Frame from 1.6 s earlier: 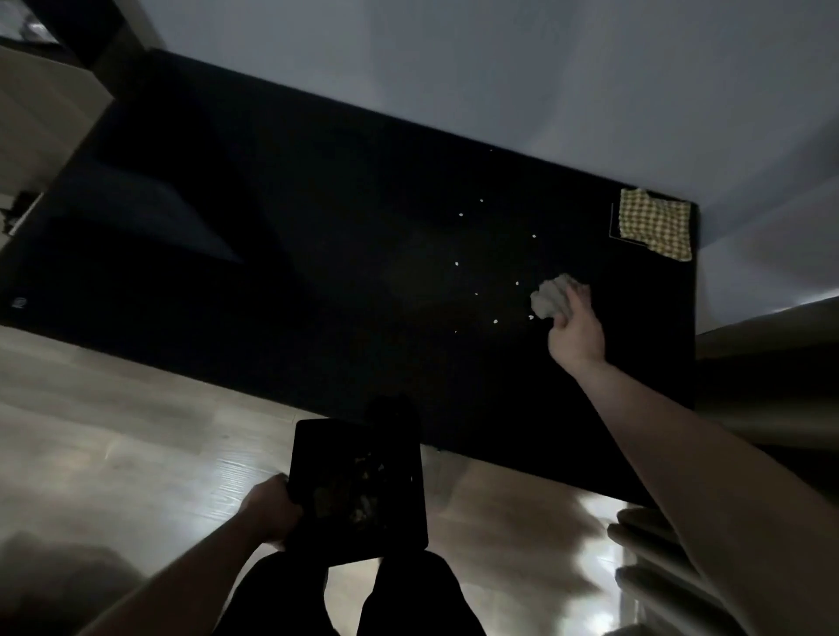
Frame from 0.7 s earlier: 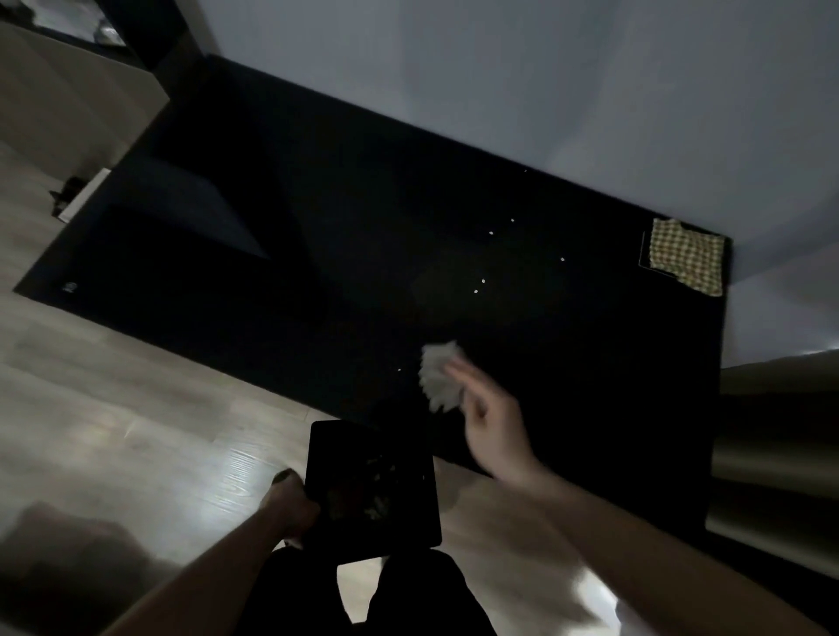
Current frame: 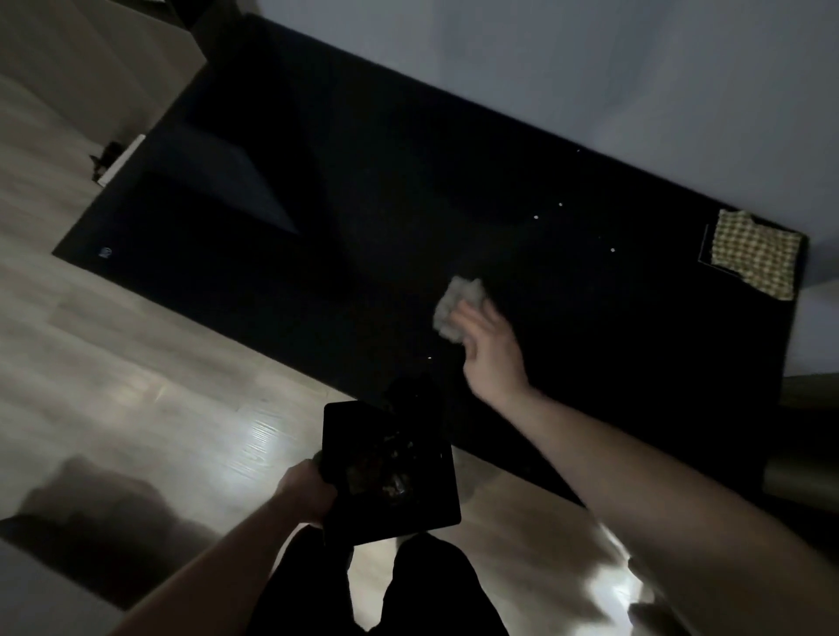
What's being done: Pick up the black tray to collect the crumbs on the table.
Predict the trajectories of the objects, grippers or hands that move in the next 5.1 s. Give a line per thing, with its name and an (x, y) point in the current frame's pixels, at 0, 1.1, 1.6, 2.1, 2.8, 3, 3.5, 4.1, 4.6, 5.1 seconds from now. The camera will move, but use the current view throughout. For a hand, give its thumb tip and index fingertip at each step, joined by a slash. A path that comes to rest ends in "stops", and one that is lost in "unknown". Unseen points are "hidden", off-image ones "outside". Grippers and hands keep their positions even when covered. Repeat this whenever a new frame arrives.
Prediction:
black square tray: (389, 472) (359, 465) (368, 465) (378, 456) (381, 464) (379, 467) (390, 471) (407, 475) (410, 487) (457, 510)
grey cloth: (459, 308) (639, 307) (590, 209) (445, 294) (479, 335) (557, 235) (571, 157) (462, 361) (552, 407) (572, 405)
left hand: (326, 488)/(324, 490) (296, 488)/(291, 496) (316, 489)/(306, 494) (328, 477)/(316, 478) (317, 484)/(312, 485) (322, 486)/(309, 485) unknown
right hand: (474, 343)/(455, 313) (652, 325)/(658, 301) (587, 234)/(588, 201) (467, 318)/(433, 295) (506, 361)/(485, 325) (574, 256)/(565, 221) (583, 172)/(583, 148) (479, 392)/(459, 363) (579, 439)/(568, 396) (569, 444)/(563, 406)

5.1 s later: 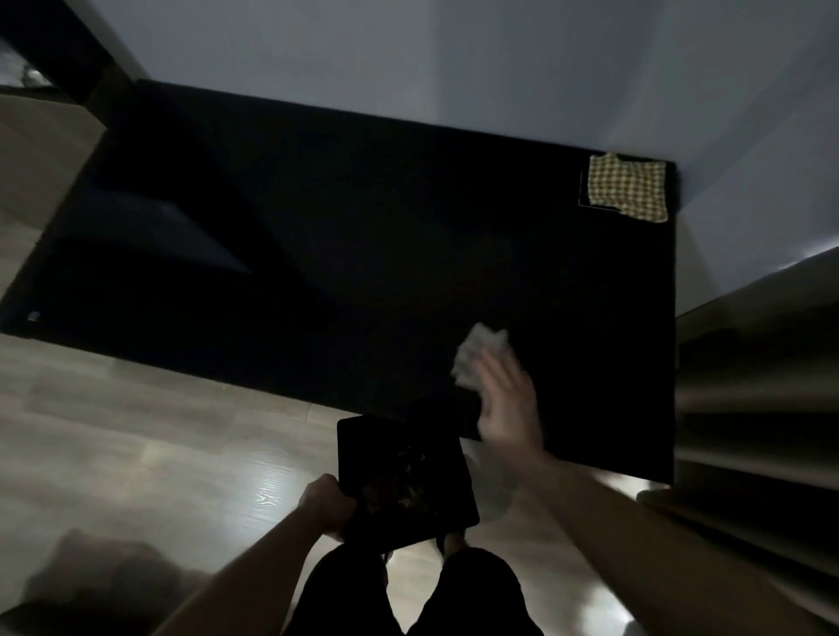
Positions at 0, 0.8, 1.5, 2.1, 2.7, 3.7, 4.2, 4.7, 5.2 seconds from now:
black square tray: (405, 481) (449, 500) (447, 497) (449, 494) (441, 493) (436, 482) stops
grey cloth: (481, 357) (633, 349) (547, 388) (544, 414) (543, 273) (463, 433) (622, 244) (555, 369) (521, 382)
left hand: (348, 501)/(337, 504) (394, 512)/(388, 517) (393, 504)/(386, 504) (392, 510)/(383, 507) (387, 515)/(374, 509) (386, 513)/(377, 516) (377, 505)/(374, 509) (386, 503)/(380, 508) (385, 518)/(372, 518)
right hand: (486, 393)/(474, 360) (635, 383)/(623, 342) (580, 406)/(557, 375) (564, 451)/(547, 412) (570, 290)/(552, 259) (493, 435)/(462, 424) (627, 267)/(621, 241) (562, 402)/(551, 372) (546, 407)/(527, 378)

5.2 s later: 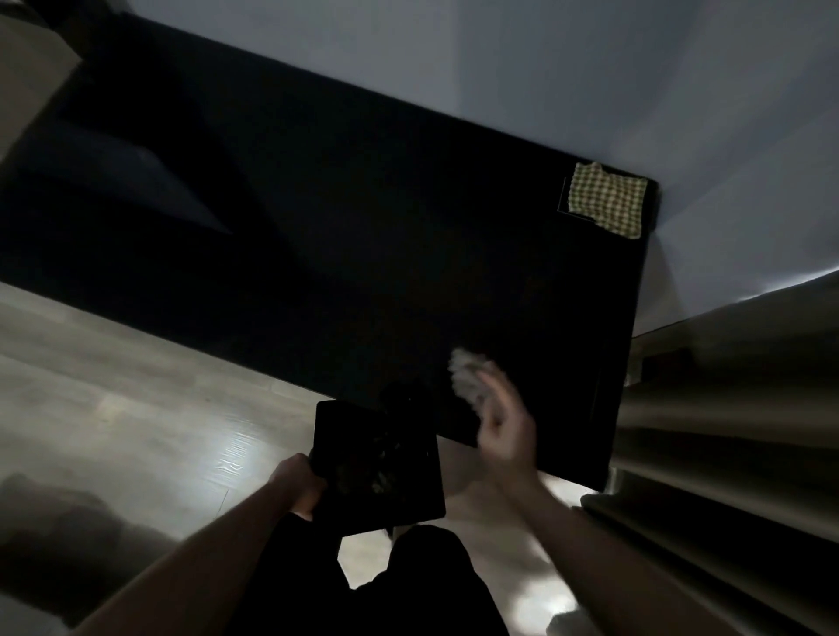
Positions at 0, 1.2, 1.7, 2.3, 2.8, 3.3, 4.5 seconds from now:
black square tray: (378, 467) (149, 454) hidden hidden outside outside (128, 236)
grey cloth: (471, 378) (283, 397) (193, 339) (21, 304) outside outside (65, 103)
left hand: (322, 494)/(310, 493) (90, 477)/(88, 485) unknown
right hand: (491, 404)/(478, 374) (291, 414)/(295, 381) (191, 353)/(207, 328) (20, 315)/(34, 291) outside outside (66, 123)/(66, 95)

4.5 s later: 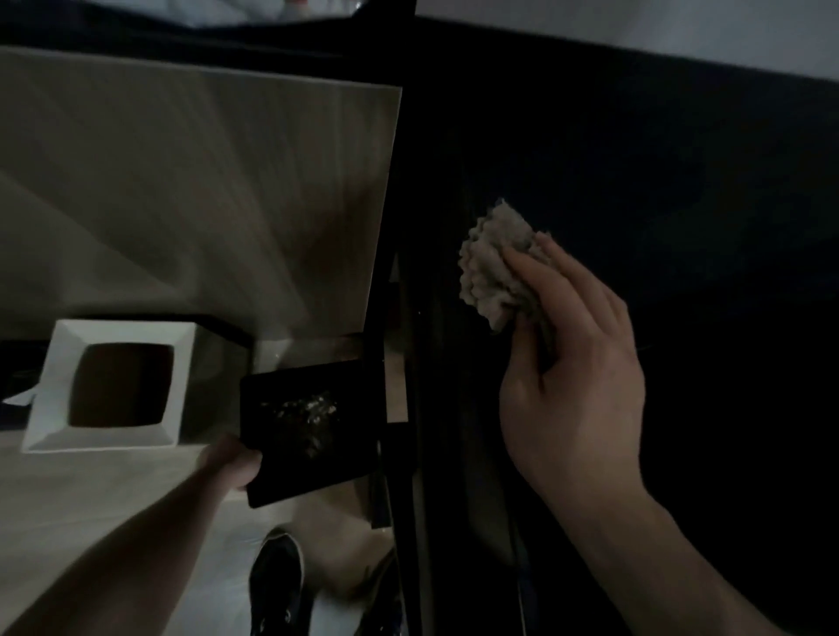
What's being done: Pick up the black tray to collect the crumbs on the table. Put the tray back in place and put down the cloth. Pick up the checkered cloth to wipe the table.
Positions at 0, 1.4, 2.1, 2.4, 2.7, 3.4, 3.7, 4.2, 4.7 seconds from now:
black square tray: (312, 430) (250, 421) stops
grey cloth: (503, 266) outside hidden outside outside outside outside outside outside

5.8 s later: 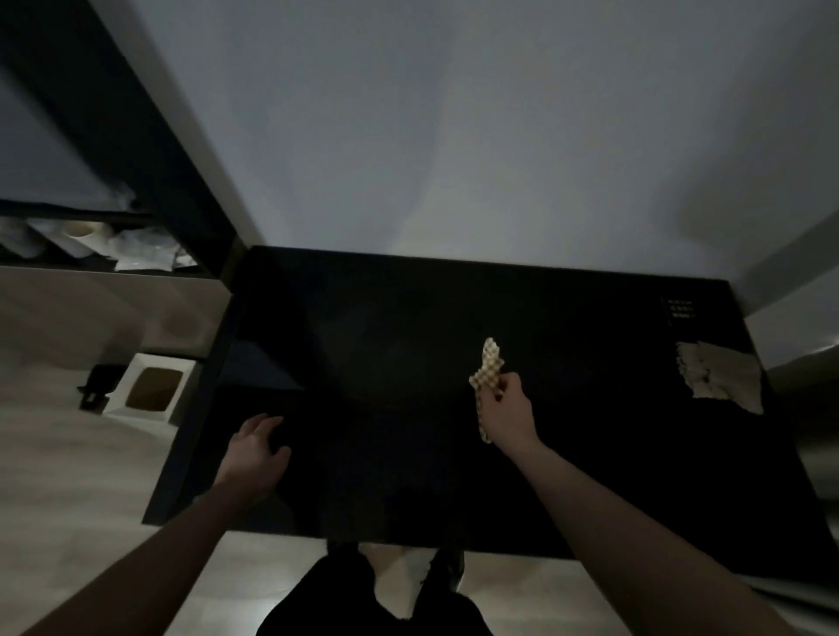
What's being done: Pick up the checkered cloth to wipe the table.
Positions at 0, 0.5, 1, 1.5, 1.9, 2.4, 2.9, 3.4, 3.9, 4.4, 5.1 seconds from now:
yellow checkered cloth: (488, 380) (382, 332) (349, 326) (288, 286) (263, 389) (297, 275) (228, 432) (298, 300) (277, 350) (281, 379) (309, 352)
left hand: (284, 455)/(277, 427) (215, 364)/(207, 349) (222, 342)/(214, 337) stops
right hand: (478, 381)/(486, 383) (356, 339)/(361, 327) (313, 331)/(335, 305) (265, 300)/(271, 278) (261, 413)/(239, 380) (279, 282)/(287, 259) (221, 461)/(213, 421) (288, 318)/(296, 293) (256, 363)/(266, 333) (285, 381)/(283, 359) (292, 361)/(300, 335)

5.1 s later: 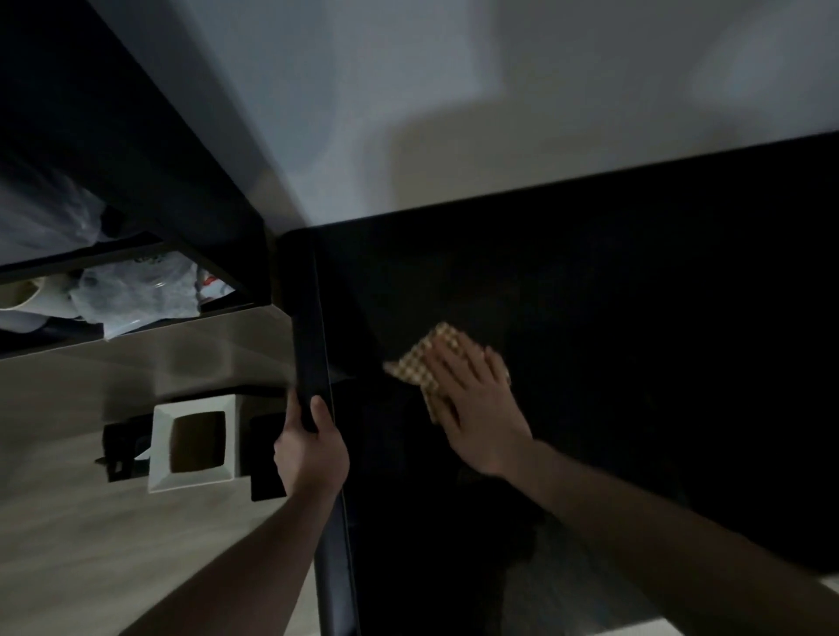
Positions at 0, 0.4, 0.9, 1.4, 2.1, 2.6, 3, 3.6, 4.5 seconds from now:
yellow checkered cloth: (439, 368) (493, 514) (511, 237) (523, 376) (541, 235) (538, 266) (576, 498) (558, 247) (620, 422)
left hand: (316, 397)/(295, 384) (317, 399)/(296, 388) (318, 399)/(302, 384) (318, 397)/(298, 393) (325, 417)/(299, 401) (327, 417)/(300, 403) (333, 419)/(307, 405) (327, 416)/(300, 403) (331, 419)/(306, 407)
right hand: (438, 395)/(430, 352) (502, 531)/(473, 480) (498, 248)/(497, 213) (531, 402)/(505, 352) (546, 260)/(544, 213) (533, 281)/(531, 240) (577, 526)/(555, 475) (567, 270)/(561, 233) (653, 429)/(621, 399)

